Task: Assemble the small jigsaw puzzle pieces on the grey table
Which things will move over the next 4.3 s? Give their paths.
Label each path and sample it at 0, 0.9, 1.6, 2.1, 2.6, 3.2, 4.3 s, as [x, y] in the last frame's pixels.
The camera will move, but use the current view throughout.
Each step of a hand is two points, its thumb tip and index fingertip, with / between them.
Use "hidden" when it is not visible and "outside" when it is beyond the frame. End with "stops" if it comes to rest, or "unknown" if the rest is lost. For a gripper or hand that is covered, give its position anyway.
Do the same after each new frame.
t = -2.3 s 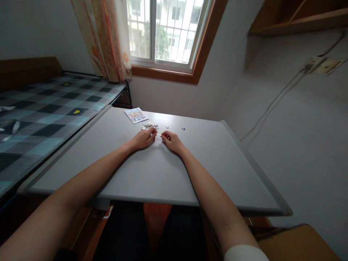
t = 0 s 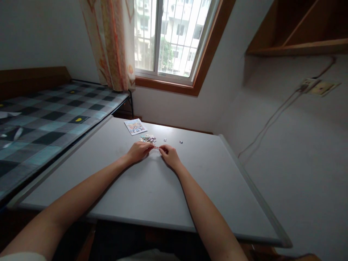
small jigsaw puzzle piece: [157, 147] [157, 148] [179, 142] [181, 145] stops
left hand: [152, 148]/[154, 149] [153, 148]/[153, 148] [150, 147]/[152, 147] [150, 149]/[152, 148] [151, 150]/[152, 149] [147, 144]/[149, 141] [147, 142]/[145, 141]
right hand: [159, 149]/[158, 150] [160, 149]/[159, 150] [182, 144]/[180, 145] [184, 147]/[183, 146] [184, 147]/[182, 146] [184, 145]/[183, 145] [165, 149]/[163, 150]

